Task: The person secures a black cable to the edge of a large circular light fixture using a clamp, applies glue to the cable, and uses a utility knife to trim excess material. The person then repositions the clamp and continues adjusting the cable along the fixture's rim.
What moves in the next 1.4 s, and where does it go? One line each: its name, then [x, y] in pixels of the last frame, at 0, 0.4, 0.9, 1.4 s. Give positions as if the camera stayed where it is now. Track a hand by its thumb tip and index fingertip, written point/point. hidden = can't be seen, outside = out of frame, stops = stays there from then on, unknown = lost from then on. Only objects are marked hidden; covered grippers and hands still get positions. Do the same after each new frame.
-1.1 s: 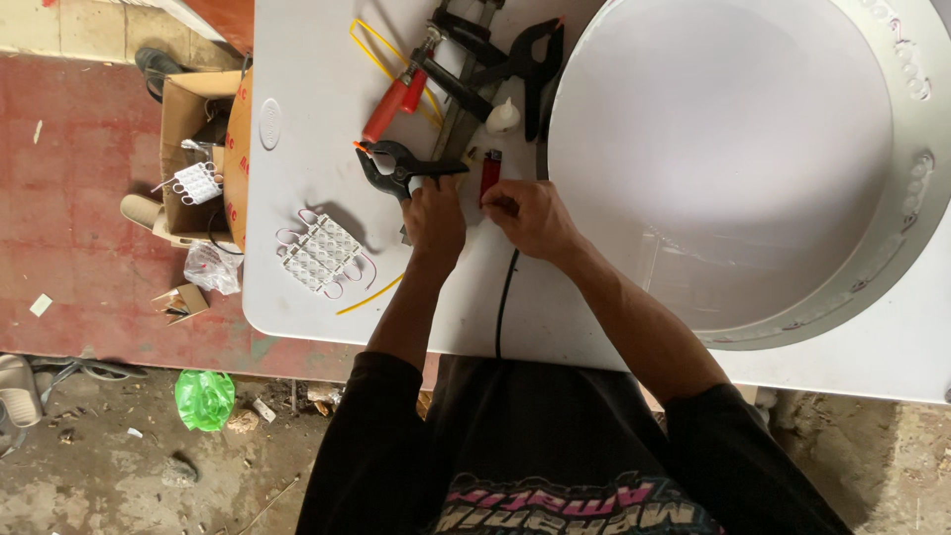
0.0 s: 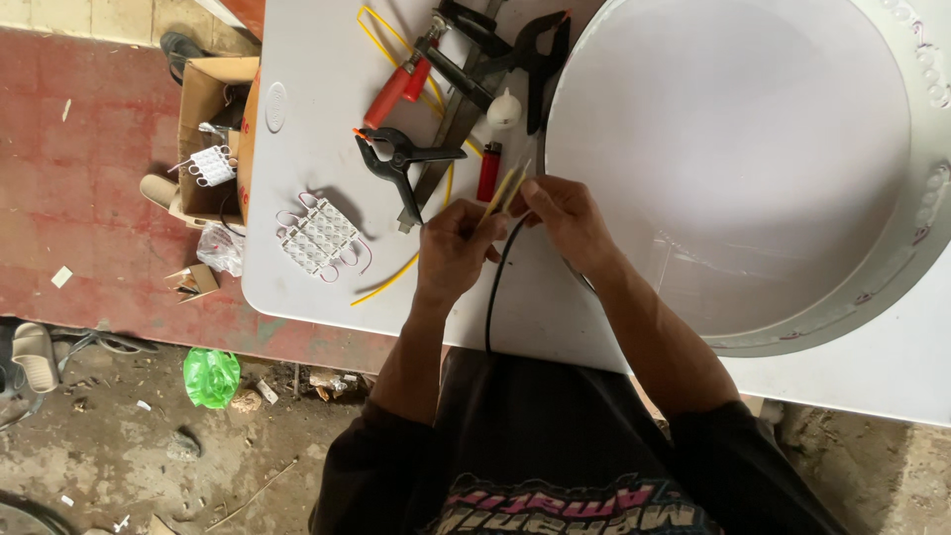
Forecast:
yellow utility knife: [501, 193] [624, 145] [661, 190] [654, 200]
left hand: [507, 216]/[498, 222] [546, 209]/[529, 191] [631, 255]/[554, 171] [602, 265]/[535, 182]
right hand: [525, 179]/[511, 198] [621, 155]/[608, 154] [592, 185]/[586, 171] [584, 207]/[581, 198]

